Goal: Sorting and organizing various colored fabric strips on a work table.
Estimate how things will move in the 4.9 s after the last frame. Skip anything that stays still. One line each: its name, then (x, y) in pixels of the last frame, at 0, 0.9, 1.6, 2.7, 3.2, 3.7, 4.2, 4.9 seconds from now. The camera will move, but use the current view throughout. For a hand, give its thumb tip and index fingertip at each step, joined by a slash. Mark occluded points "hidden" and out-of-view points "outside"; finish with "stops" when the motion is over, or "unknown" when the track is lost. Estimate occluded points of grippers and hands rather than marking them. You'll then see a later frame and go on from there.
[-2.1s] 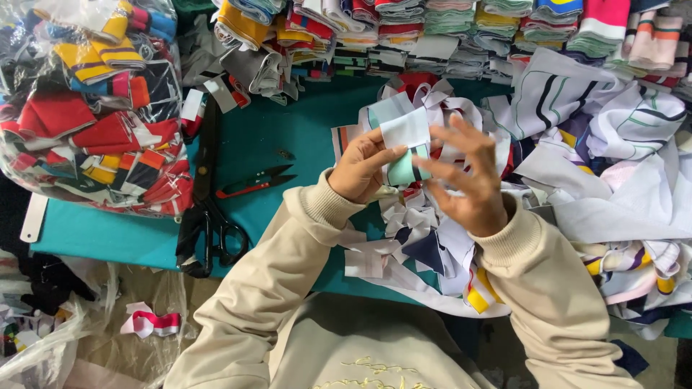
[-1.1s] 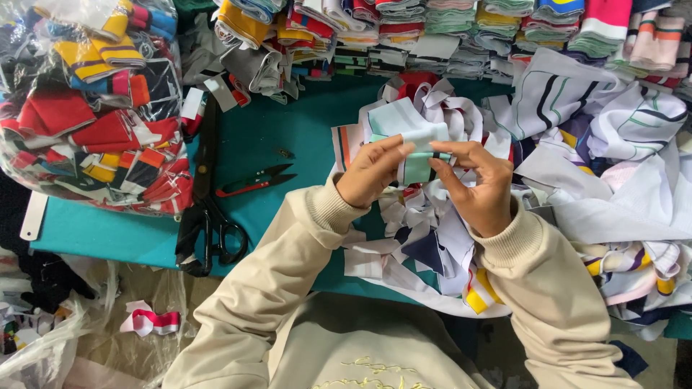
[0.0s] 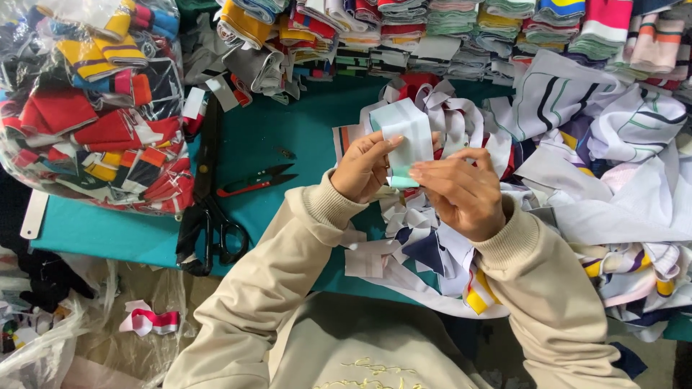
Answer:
mint green and white fabric strip with black stripe: (407, 147) (419, 149) (412, 153) (404, 146) (406, 152) (406, 157) (416, 160) (415, 156)
left hand: (400, 139)/(412, 128) (421, 164)/(423, 131) (410, 150)/(419, 132) (399, 136)/(406, 122) (402, 140)/(409, 129) (407, 147)/(420, 138) (407, 147)/(420, 140) (415, 148)/(422, 134)
right hand: (420, 180)/(413, 179) (434, 155)/(445, 150) (426, 172)/(413, 172) (425, 166)/(443, 117) (427, 164)/(416, 145) (420, 177)/(407, 180) (435, 156)/(428, 151) (451, 147)/(444, 138)

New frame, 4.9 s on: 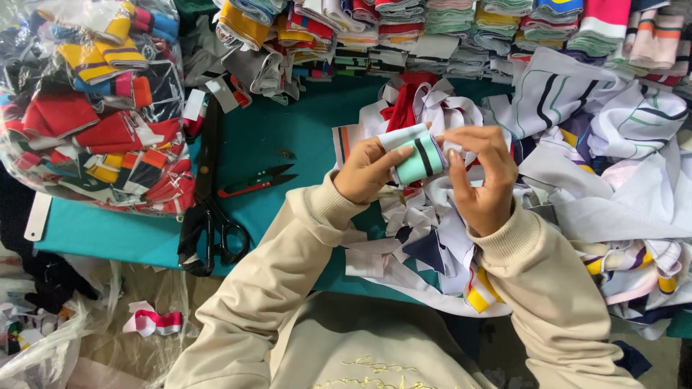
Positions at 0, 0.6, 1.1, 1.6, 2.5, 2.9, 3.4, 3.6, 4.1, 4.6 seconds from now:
mint green and white fabric strip with black stripe: (414, 155) (409, 158) (414, 160) (407, 152) (411, 157) (417, 151) (398, 138) (402, 142) (410, 153) (411, 150)
left hand: (414, 146)/(422, 132) (399, 139)/(413, 134) (404, 144)/(421, 140) (421, 142)/(426, 128) (406, 148)/(417, 135) (421, 160)/(425, 139) (399, 137)/(401, 118) (404, 141)/(410, 124) (405, 138)/(417, 126) (419, 146)/(426, 140)
right hand: (450, 145)/(443, 136) (425, 171)/(419, 173) (432, 161)/(431, 144) (428, 155)/(433, 148) (434, 161)/(425, 157) (440, 156)/(449, 129) (411, 174)/(417, 128) (420, 164)/(413, 144) (427, 167)/(420, 162) (431, 156)/(427, 148)

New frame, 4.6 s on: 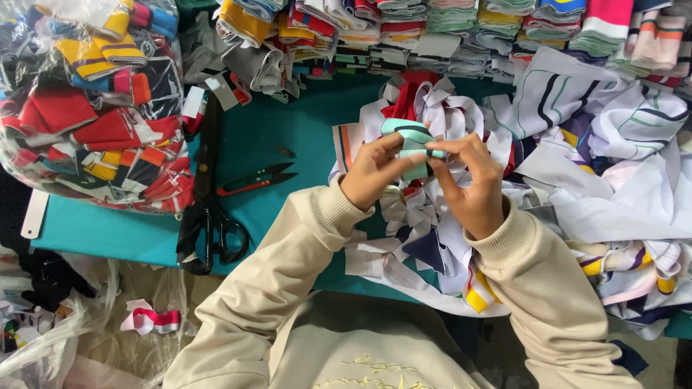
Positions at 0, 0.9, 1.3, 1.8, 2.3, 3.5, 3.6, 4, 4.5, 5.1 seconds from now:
mint green and white fabric strip with black stripe: (412, 149) (407, 158) (396, 126) (414, 141) (422, 144) (384, 122) (372, 111) (411, 138) (408, 151) (411, 147)
left hand: (421, 146)/(427, 139) (402, 168)/(419, 140) (388, 131)/(386, 98) (410, 145)/(414, 120) (407, 143)/(418, 133) (370, 126)/(373, 110) (362, 113)/(362, 89) (402, 139)/(408, 122) (409, 145)/(416, 135) (403, 141)/(410, 131)
right hand: (432, 156)/(428, 148) (521, 134)/(528, 103) (446, 152)/(472, 97) (425, 165)/(410, 167) (438, 157)/(430, 149) (520, 130)/(529, 96) (493, 135)/(502, 90) (424, 158)/(416, 160) (431, 167)/(418, 171) (437, 155)/(459, 112)

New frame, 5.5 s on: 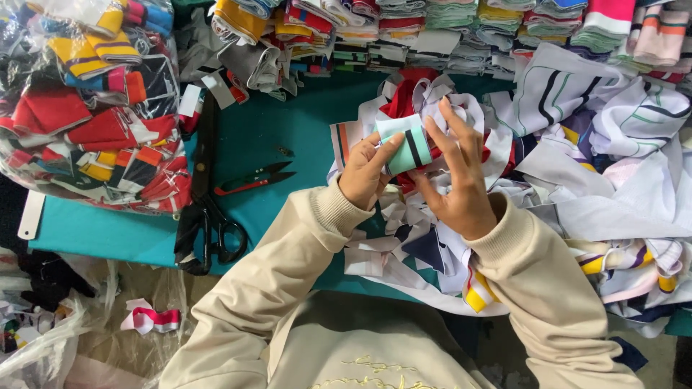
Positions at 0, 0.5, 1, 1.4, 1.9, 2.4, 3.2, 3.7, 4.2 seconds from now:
mint green and white fabric strip with black stripe: (404, 145) (406, 153) (413, 150) (420, 150) (428, 157) (418, 152) (410, 147) (397, 142) (410, 161)
left hand: (400, 134)/(408, 126) (404, 135)/(414, 134) (414, 146)/(421, 133) (408, 141)/(416, 141) (428, 159)/(433, 145) (416, 148)/(423, 132) (416, 134)/(424, 115) (395, 132)/(398, 117) (406, 146)/(415, 136)
right hand: (410, 168)/(422, 125) (416, 170)/(411, 168) (422, 162)/(443, 127) (400, 168)/(442, 119) (409, 163)/(442, 127) (439, 179)/(430, 147) (434, 163)/(473, 121) (425, 171)/(448, 126) (417, 171)/(410, 170)

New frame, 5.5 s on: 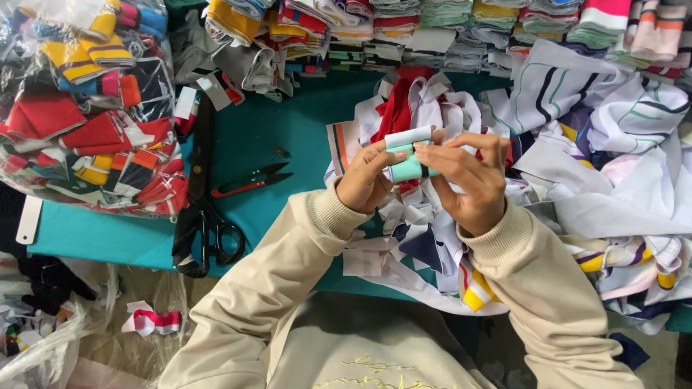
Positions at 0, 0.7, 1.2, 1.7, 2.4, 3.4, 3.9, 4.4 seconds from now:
mint green and white fabric strip with black stripe: (410, 156) (418, 147) (423, 156) (425, 172) (424, 173) (452, 20) hidden hidden
left hand: (405, 151)/(415, 137) (414, 161)/(421, 140) (412, 164)/(419, 145) (416, 166)/(425, 157) (413, 163)/(421, 158) (394, 135)/(381, 101) (393, 134)/(384, 101) (416, 156)/(414, 134)
right hand: (423, 162)/(416, 159) (430, 158)/(442, 129) (427, 158)/(424, 151) (396, 197)/(416, 132) (399, 191)/(422, 140) outside unknown

